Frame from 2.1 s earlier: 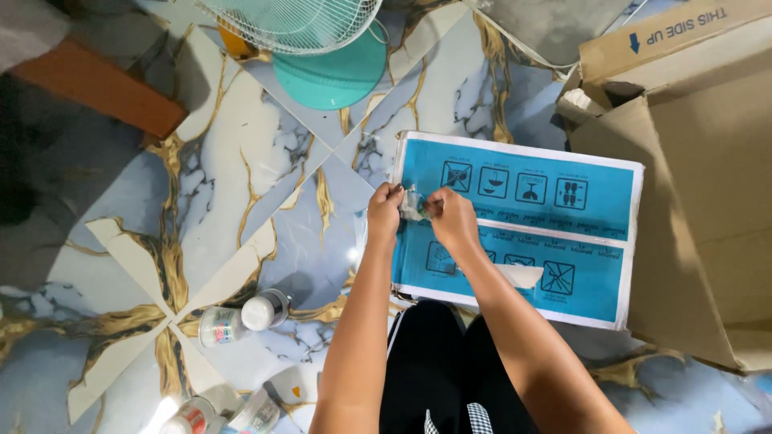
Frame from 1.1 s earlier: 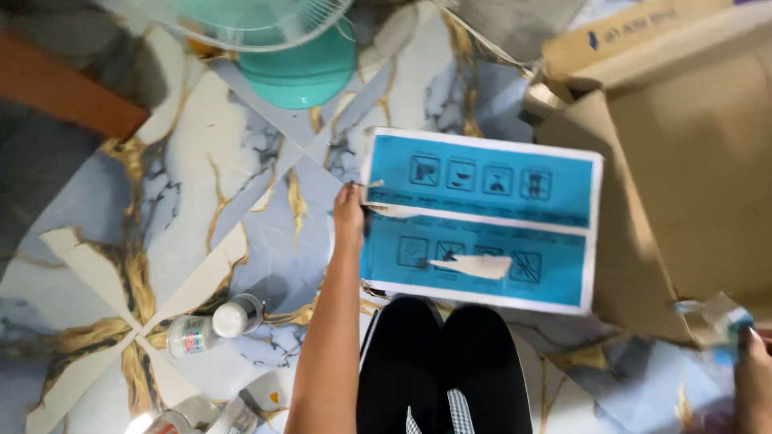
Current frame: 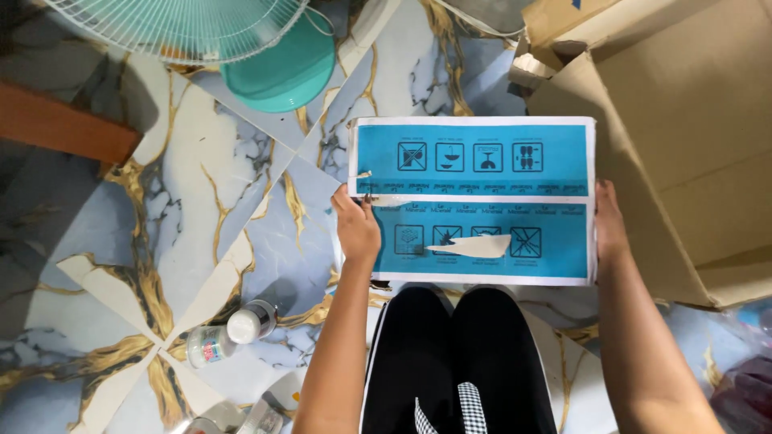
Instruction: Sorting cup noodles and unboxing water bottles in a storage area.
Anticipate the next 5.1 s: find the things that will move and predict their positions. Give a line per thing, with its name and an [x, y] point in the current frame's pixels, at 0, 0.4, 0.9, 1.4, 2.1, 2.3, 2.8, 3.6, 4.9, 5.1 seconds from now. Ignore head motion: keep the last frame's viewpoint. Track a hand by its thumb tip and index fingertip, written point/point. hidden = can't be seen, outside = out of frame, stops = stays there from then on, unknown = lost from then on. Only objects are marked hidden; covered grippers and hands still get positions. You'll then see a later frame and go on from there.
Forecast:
blue and white water carton: [473, 200] [471, 197] [439, 195] [494, 182] [490, 178] [489, 189] [491, 190] [486, 191] [476, 194] [476, 194]
left hand: [365, 199]/[345, 183] [362, 175]/[345, 156] [364, 149]/[352, 117] [588, 188]/[609, 161] [582, 219]/[603, 190] [576, 253]/[580, 209] [575, 258]/[577, 219] [576, 260]/[574, 220] [572, 266]/[572, 218] [571, 266]/[571, 218]
right hand: [601, 182]/[588, 181] [599, 199]/[585, 194] [528, 280]/[567, 261] [531, 310]/[579, 289] [535, 304]/[579, 283] [557, 265]/[574, 246] [569, 227]/[575, 217] [568, 241]/[577, 225] [579, 247]/[583, 242] [578, 247]/[583, 242]

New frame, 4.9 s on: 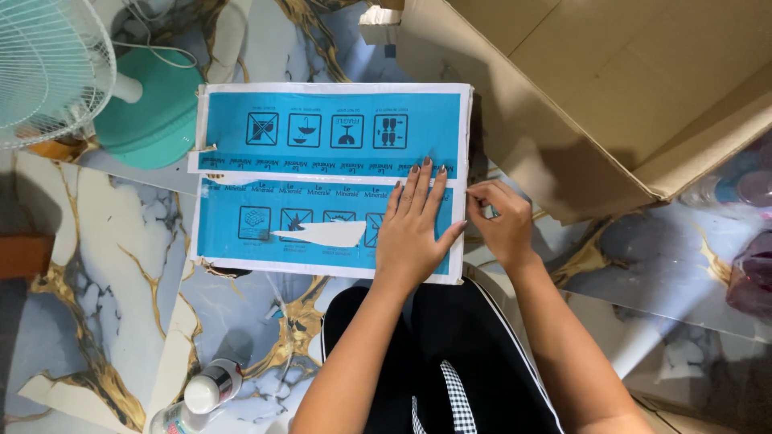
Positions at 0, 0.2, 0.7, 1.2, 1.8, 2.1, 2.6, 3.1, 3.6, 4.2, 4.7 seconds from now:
right hand: [472, 199]/[471, 191] [472, 199]/[473, 191] [471, 199]/[470, 191] [479, 208]/[476, 194] [471, 202]/[469, 195] [473, 201]/[469, 192] [472, 201]/[472, 196] [473, 205]/[467, 194] [492, 183]/[496, 178] [467, 201]/[469, 193] [467, 203]/[469, 194]

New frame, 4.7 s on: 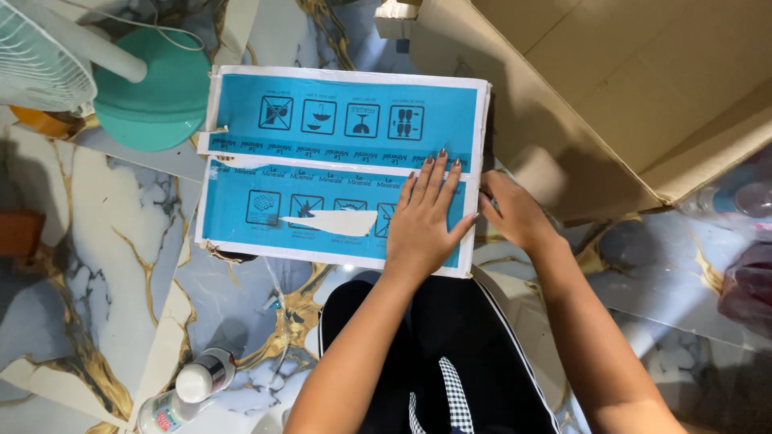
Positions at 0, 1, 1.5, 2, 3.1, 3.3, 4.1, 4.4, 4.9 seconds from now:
tape strip with blue paper scrap: hidden [485, 176] [490, 175] [499, 180] [471, 165] [462, 165] [461, 160] [457, 163] [453, 165]
left hand: [476, 217]/[457, 164] [475, 216]/[455, 163] [477, 217]/[458, 164] [475, 218]/[456, 165] [476, 165]/[467, 165] [470, 158]/[458, 168] stops
right hand: [480, 199]/[482, 190] [494, 186]/[501, 188] [513, 167]/[489, 177] [529, 166]/[519, 166] [484, 172]/[485, 163] [491, 169]/[490, 161] [495, 156]/[496, 145] [485, 172]/[492, 147] [476, 167]/[492, 146]

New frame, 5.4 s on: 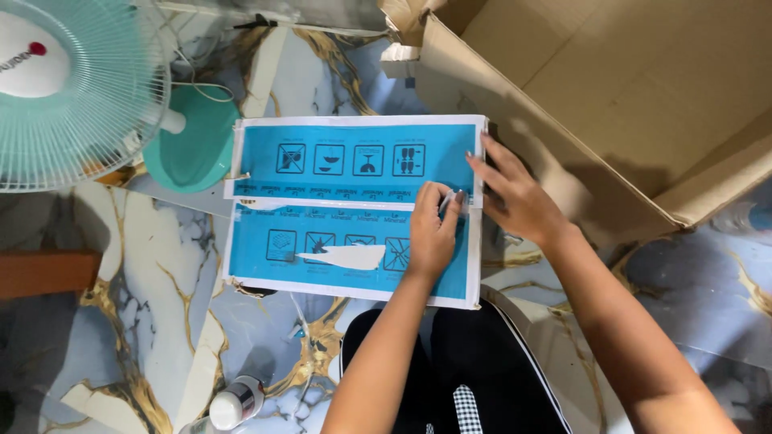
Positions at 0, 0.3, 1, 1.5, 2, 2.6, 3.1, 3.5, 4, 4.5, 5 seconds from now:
tape strip with blue paper scrap: [448, 200] [446, 201] [447, 200] [468, 206] [487, 197] [472, 199] [471, 198] [458, 193] [465, 197] [474, 194] [480, 200]
left hand: [459, 194]/[449, 203] [459, 194]/[449, 202] [459, 196]/[450, 203] [484, 204]/[461, 189] [479, 203]/[475, 191] [479, 205]/[464, 199] [477, 199]/[462, 198] [467, 194]/[463, 190] [463, 189]/[458, 189] [441, 176]/[448, 182] [474, 214]/[461, 194]
right hand: [485, 199]/[469, 159] [484, 203]/[464, 174] [485, 196]/[470, 177] [516, 192]/[517, 169] [495, 203]/[495, 192] [478, 195]/[485, 177] [479, 198]/[482, 185] [480, 197]/[481, 188] [497, 254]/[502, 260] [493, 191]/[488, 200] [533, 206]/[512, 212]

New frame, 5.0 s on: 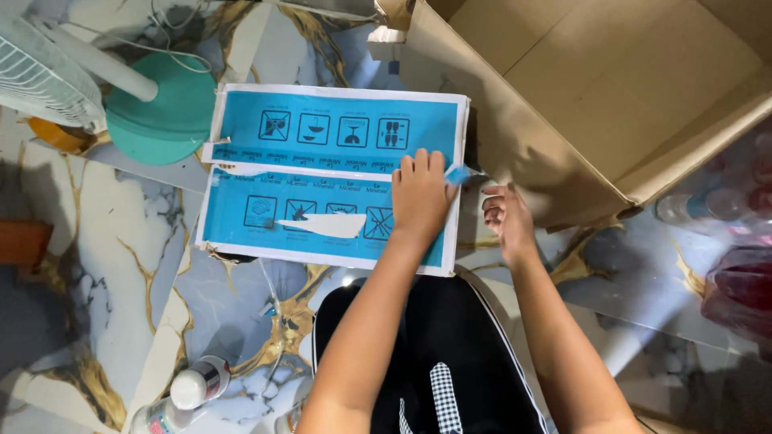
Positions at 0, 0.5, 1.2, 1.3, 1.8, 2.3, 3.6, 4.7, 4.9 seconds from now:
tape strip with blue paper scrap: [458, 175] [457, 176] [437, 175] [433, 175] hidden hidden hidden hidden hidden
left hand: [452, 189]/[441, 168] [449, 181]/[444, 172] [427, 167]/[419, 171] [417, 166]/[410, 169] [136, 163]/[123, 151] [396, 215]/[392, 193] [421, 230]/[426, 196] [226, 177]/[205, 167] [229, 162]/[212, 156]
right hand: [505, 188]/[485, 194] [472, 171]/[457, 167] [460, 167]/[452, 174] [458, 168]/[452, 175] [458, 170]/[453, 178] [452, 167]/[449, 173] [458, 153]/[446, 151] [432, 153]/[408, 152] [432, 153]/[409, 152]

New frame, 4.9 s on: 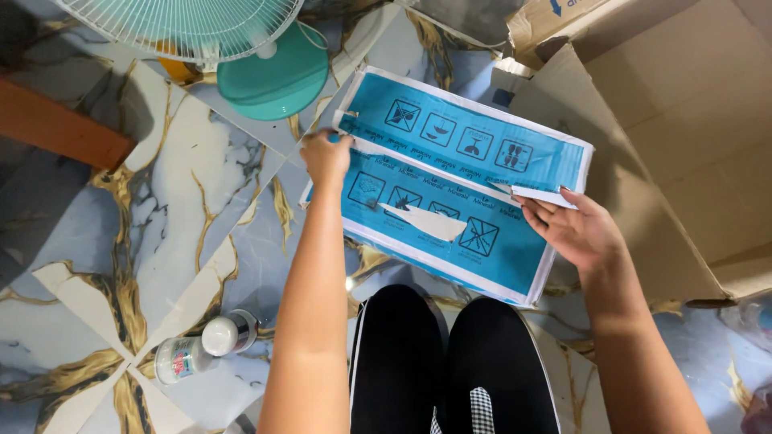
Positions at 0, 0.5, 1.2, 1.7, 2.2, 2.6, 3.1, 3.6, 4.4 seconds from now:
long clear packing tape strip: hidden hidden hidden hidden [547, 211] [544, 211] [546, 218] [529, 218] [522, 208]
left hand: [348, 138]/[334, 127] [433, 166]/[431, 144] [513, 214]/[524, 202] [519, 208]/[521, 206] [521, 216]/[528, 215] [522, 213]/[529, 214] [529, 226]/[534, 219] [504, 219]/[522, 216] [528, 206]/[500, 176]
right hand: [565, 188]/[533, 181] [551, 191]/[527, 185] [539, 205]/[532, 199] [563, 218]/[554, 215] [553, 223]/[551, 216] [550, 224]/[543, 217] [545, 225]/[539, 218] [549, 219]/[545, 215] [546, 215]/[540, 211]

